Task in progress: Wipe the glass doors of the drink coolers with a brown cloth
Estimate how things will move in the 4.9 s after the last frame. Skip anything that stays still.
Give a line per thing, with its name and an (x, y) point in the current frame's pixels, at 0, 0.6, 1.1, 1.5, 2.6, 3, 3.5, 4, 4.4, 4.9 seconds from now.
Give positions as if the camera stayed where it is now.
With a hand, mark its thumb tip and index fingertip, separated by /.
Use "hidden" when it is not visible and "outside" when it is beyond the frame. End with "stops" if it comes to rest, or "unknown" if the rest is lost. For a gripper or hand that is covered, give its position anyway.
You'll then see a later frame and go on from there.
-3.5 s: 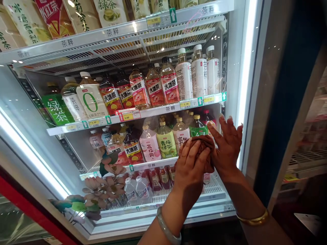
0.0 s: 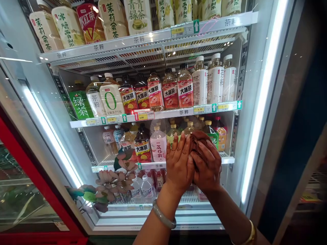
brown cloth: (201, 144) (199, 143) (192, 142) (186, 143) (112, 145) (106, 145) (107, 147) (121, 147) (126, 155) (94, 112)
left hand: (190, 156)/(189, 137) (182, 157)/(181, 139) (165, 156)/(164, 138) (136, 159)/(131, 142) (100, 164)/(89, 148) (98, 166)/(89, 150) (98, 166)/(86, 151) (110, 166)/(93, 153) (112, 167)/(98, 152) (56, 91)/(38, 66)
right hand: (193, 158)/(190, 153) (191, 154)/(191, 147) (182, 154)/(182, 147) (177, 153)/(178, 143) (109, 156)/(99, 151) (102, 155)/(92, 154) (104, 157)/(94, 155) (121, 157)/(110, 156) (126, 168)/(116, 167) (91, 122)/(78, 118)

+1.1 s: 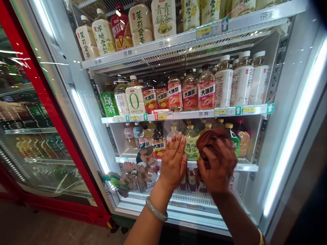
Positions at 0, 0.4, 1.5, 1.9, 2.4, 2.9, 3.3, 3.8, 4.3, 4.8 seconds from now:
brown cloth: (212, 144) (206, 145) (137, 140) (132, 141) (133, 142) (145, 144) (148, 151) (126, 112) (119, 95) (123, 94)
left hand: (184, 155)/(185, 139) (156, 155)/(154, 140) (127, 156)/(119, 142) (124, 157)/(118, 143) (124, 157)/(115, 144) (133, 158)/(121, 146) (135, 159)/(125, 145) (98, 93)/(87, 74) (107, 93)/(99, 75) (111, 96)/(99, 75)
right hand: (201, 156)/(202, 149) (195, 154)/(198, 145) (134, 149)/(127, 145) (129, 149)/(121, 146) (130, 150)/(123, 148) (144, 152)/(135, 150) (149, 162)/(140, 160) (123, 120)/(113, 116) (117, 108)/(104, 98) (118, 106)/(112, 100)

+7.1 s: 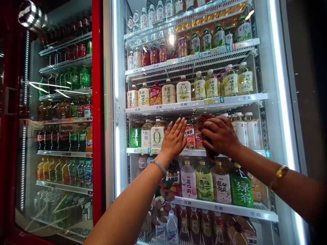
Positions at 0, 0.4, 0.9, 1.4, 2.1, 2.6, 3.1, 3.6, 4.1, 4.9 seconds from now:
brown cloth: (207, 130) (205, 121) (201, 120) (211, 125) (216, 128) (238, 117) (250, 112) (253, 122) (270, 126) (250, 137)
left hand: (186, 137)/(187, 121) (187, 135)/(185, 120) (189, 137)/(186, 123) (188, 138)/(186, 123) (194, 140)/(188, 126) (223, 136)/(219, 119) (230, 142)/(232, 124) (230, 141)/(231, 124) (230, 143)/(232, 125) (230, 154)/(232, 137)
right hand: (202, 136)/(203, 132) (198, 124)/(200, 121) (195, 125)/(196, 121) (204, 129)/(207, 126) (208, 133)/(210, 130) (230, 121)/(233, 118) (241, 115)/(244, 113) (245, 124)/(248, 123) (260, 129)/(263, 128) (239, 143)/(241, 141)

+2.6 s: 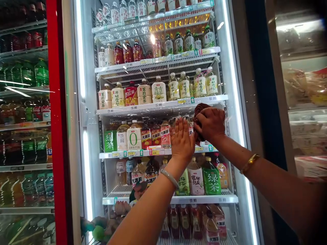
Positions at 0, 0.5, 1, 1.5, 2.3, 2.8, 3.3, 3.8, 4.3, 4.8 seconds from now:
brown cloth: (202, 117) (211, 113) (214, 121) (227, 124) (212, 135) (221, 146) (225, 168) (208, 181) (193, 186) (180, 185)
left hand: (191, 135)/(184, 120) (197, 140)/(196, 124) (197, 140)/(196, 124) (197, 141)/(196, 125) (198, 151)/(197, 135) (200, 173)/(199, 158) (195, 189)/(195, 174) (175, 186)/(175, 171) (172, 189)/(171, 173) (169, 192)/(169, 175)
right hand: (196, 121)/(198, 118) (205, 115)/(208, 113) (208, 123)/(211, 122) (220, 127)/(222, 126) (204, 140)/(205, 138) (211, 150)/(214, 149) (218, 166)/(221, 165) (203, 181)/(204, 178) (188, 192)/(186, 187) (173, 201)/(168, 193)

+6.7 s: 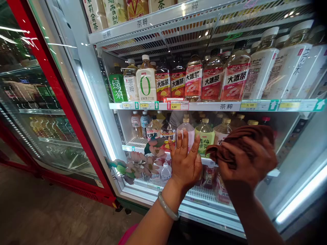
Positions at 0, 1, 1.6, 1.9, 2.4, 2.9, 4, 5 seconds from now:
brown cloth: (241, 145) (249, 143) (240, 147) (216, 151) (224, 145) (240, 144) (250, 145) (270, 150)
left hand: (195, 155)/(198, 136) (196, 158)/(201, 140) (196, 158)/(201, 140) (196, 159)/(200, 140) (195, 158)/(200, 141) (196, 158)/(200, 140) (213, 164)/(218, 145) (225, 165)/(229, 144)
right hand: (219, 150)/(225, 144) (222, 150)/(232, 146) (218, 153)/(223, 150) (203, 159)/(201, 157) (205, 155)/(206, 150) (220, 151)/(222, 144) (228, 154)/(232, 146) (247, 159)/(250, 150)

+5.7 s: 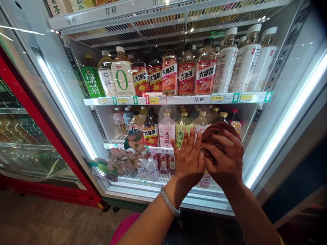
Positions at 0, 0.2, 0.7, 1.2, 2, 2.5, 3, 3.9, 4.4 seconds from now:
brown cloth: (217, 140) (226, 142) (228, 141) (227, 140) (252, 139) (223, 136) (208, 136) (181, 138) (182, 138)
left hand: (198, 153)/(200, 133) (200, 152)/(200, 132) (207, 155)/(209, 135) (207, 156)/(211, 137) (198, 155)/(199, 134) (183, 150)/(182, 131) (175, 150)/(174, 131) (169, 150)/(167, 130) (169, 150)/(166, 130)
right hand: (205, 150)/(203, 145) (214, 151)/(211, 148) (219, 151)/(216, 150) (218, 151)/(214, 149) (241, 144)/(241, 136) (214, 145)/(211, 139) (200, 145)/(198, 142) (175, 151)/(170, 147) (176, 152)/(170, 143)

